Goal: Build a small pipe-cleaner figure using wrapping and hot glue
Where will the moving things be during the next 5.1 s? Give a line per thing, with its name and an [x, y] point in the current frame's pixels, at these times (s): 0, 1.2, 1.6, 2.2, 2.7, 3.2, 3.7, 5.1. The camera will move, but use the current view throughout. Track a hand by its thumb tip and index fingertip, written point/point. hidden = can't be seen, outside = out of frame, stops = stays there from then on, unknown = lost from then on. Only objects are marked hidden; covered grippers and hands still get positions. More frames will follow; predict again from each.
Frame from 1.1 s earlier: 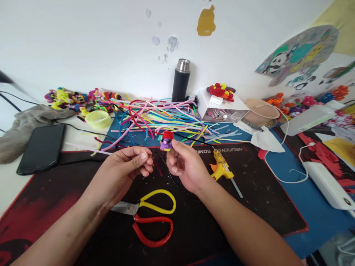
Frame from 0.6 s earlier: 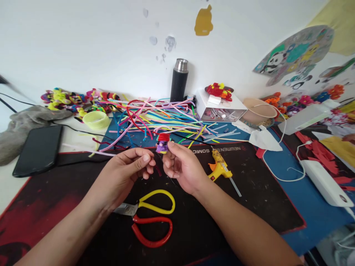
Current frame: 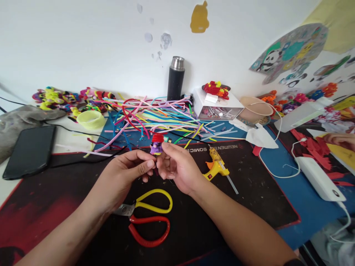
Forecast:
red and purple pipe-cleaner figure: [157, 144] [155, 146] [147, 156] [144, 158] [145, 156] [149, 150] stops
left hand: [162, 162]/[156, 164] [137, 144]/[134, 148] [138, 147]/[136, 152] [139, 147]/[137, 151] [133, 143]/[132, 147] [145, 151]/[140, 158] [146, 151]/[141, 156] [148, 152]/[139, 159]
right hand: [161, 141]/[160, 156] [159, 141]/[161, 159] [152, 149]/[153, 166] [149, 154]/[150, 168] [150, 155]/[155, 167] [152, 150]/[160, 162] [153, 149]/[158, 162] [152, 149]/[156, 161]

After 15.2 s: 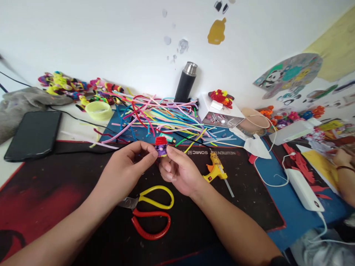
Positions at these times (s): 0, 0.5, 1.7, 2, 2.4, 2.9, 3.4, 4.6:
red and purple pipe-cleaner figure: [161, 146] [161, 146] [161, 147] [160, 147] [161, 147] [156, 151] [151, 156] [141, 148]
left hand: [162, 151]/[156, 158] [160, 150]/[155, 155] [162, 152]/[155, 158] [161, 152]/[155, 158] [160, 152]/[155, 157] [153, 136]/[146, 144] [154, 137]/[147, 143] [142, 130]/[134, 135]
right hand: [166, 146]/[166, 158] [165, 146]/[165, 159] [164, 146]/[165, 159] [165, 147]/[165, 160] [166, 145]/[167, 160] [162, 149]/[167, 170] [157, 154]/[160, 169] [213, 179]/[209, 187]

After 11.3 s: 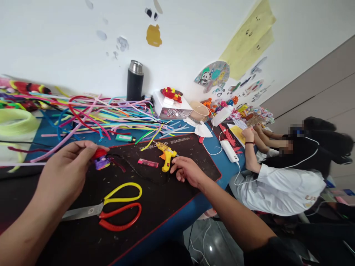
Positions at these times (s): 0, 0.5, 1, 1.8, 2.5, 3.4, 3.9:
red and purple pipe-cleaner figure: hidden [104, 160] [104, 161] [93, 154] [74, 148] stops
yellow hot glue gun: [167, 154] [165, 152] [168, 150] [160, 146] [123, 136] [121, 154] [120, 156]
right hand: [171, 159]/[172, 164] [158, 163]/[170, 167] [165, 159]/[169, 163] [164, 153]/[154, 153] [119, 143]/[108, 148] [113, 162]/[117, 176] [112, 165]/[121, 177]

